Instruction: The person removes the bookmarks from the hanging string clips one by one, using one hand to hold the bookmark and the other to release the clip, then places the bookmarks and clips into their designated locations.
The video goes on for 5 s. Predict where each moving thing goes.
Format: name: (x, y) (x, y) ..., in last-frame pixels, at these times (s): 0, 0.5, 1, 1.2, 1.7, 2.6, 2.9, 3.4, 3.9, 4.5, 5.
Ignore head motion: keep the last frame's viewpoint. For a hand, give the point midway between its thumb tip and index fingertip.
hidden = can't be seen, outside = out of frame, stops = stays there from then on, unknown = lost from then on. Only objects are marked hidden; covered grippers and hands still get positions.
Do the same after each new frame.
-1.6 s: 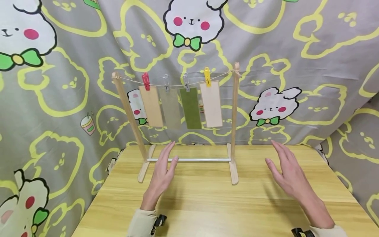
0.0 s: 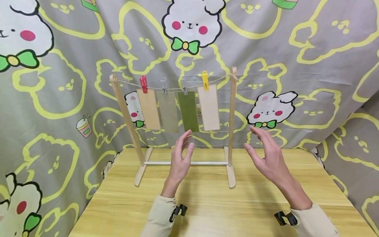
left hand: (192, 138) (195, 134) (197, 131) (198, 131) (200, 130) (206, 130) stops
right hand: (249, 137) (243, 132) (238, 125) (236, 122) (231, 116) (223, 103) (220, 99) (212, 88) (206, 77) (203, 71) (203, 70)

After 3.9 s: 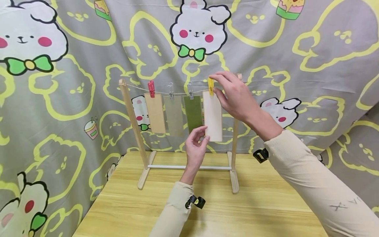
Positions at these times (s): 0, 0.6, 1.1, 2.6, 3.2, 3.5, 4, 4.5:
white bookmark: (213, 116) (213, 116) (213, 116) (212, 117) (213, 119) (212, 122) (208, 123) (207, 127)
yellow clothespin: (211, 86) (211, 87) (211, 88) (212, 82) (213, 77) (215, 78) (221, 85) (227, 92)
left hand: (209, 133) (209, 133) (209, 133) (208, 134) (208, 136) (207, 139) (205, 141) (203, 145)
right hand: (212, 83) (209, 76) (209, 76) (210, 72) (213, 65) (216, 67) (221, 74) (227, 84)

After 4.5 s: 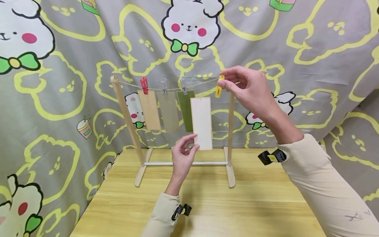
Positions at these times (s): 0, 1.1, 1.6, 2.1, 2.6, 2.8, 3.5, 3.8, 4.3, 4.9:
white bookmark: (201, 124) (201, 131) (200, 134) (199, 135) (201, 137) (201, 137) (205, 143) (205, 146) (209, 150) (207, 154)
yellow clothespin: (220, 88) (236, 110) (243, 120) (244, 131) (244, 141) (247, 143) (257, 148) (259, 150) (260, 153) (260, 154)
left hand: (198, 141) (197, 150) (197, 152) (197, 153) (198, 154) (198, 154) (202, 160) (202, 162) (206, 167) (205, 170)
right hand: (220, 79) (237, 105) (245, 118) (247, 131) (248, 141) (250, 143) (260, 149) (263, 151) stops

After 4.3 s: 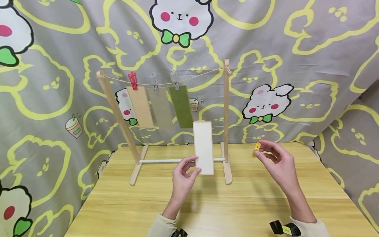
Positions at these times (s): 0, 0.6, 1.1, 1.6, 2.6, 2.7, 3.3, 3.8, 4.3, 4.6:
white bookmark: (204, 147) (202, 152) (201, 154) (203, 157) (207, 163) (207, 164) (208, 166) (208, 171) (209, 175) (210, 179)
yellow clothespin: (256, 149) (256, 151) (255, 153) (254, 155) (254, 158) (253, 158) (252, 162) (251, 165) (250, 167) (250, 169)
left hand: (200, 165) (200, 167) (200, 170) (201, 171) (204, 178) (204, 177) (204, 179) (205, 183) (206, 188) (207, 190)
right hand: (259, 149) (258, 149) (258, 151) (257, 151) (255, 155) (255, 155) (254, 158) (252, 160) (251, 161) (251, 164)

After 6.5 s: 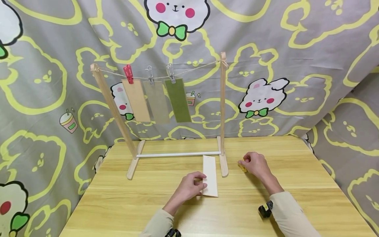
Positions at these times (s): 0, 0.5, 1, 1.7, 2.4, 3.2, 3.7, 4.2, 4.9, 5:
left hand: (208, 184) (205, 180) (199, 169) (187, 158) (179, 148) (173, 143) (170, 139) (170, 133) (169, 127) (169, 126)
right hand: (243, 162) (242, 160) (241, 155) (238, 152) (232, 145) (228, 142) (223, 137) (219, 131) (214, 125) (214, 124)

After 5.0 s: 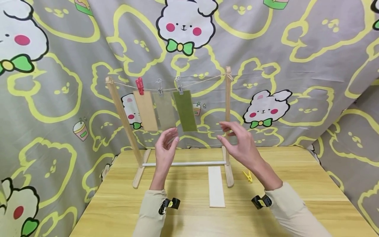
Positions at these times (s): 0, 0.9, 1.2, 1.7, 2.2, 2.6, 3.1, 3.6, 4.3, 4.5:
left hand: (176, 134) (179, 130) (180, 130) (183, 129) (183, 130) (183, 131) (181, 131) stops
right hand: (219, 132) (212, 123) (208, 119) (206, 115) (204, 114) (203, 112) (200, 108) (197, 102) (188, 94) (186, 89)

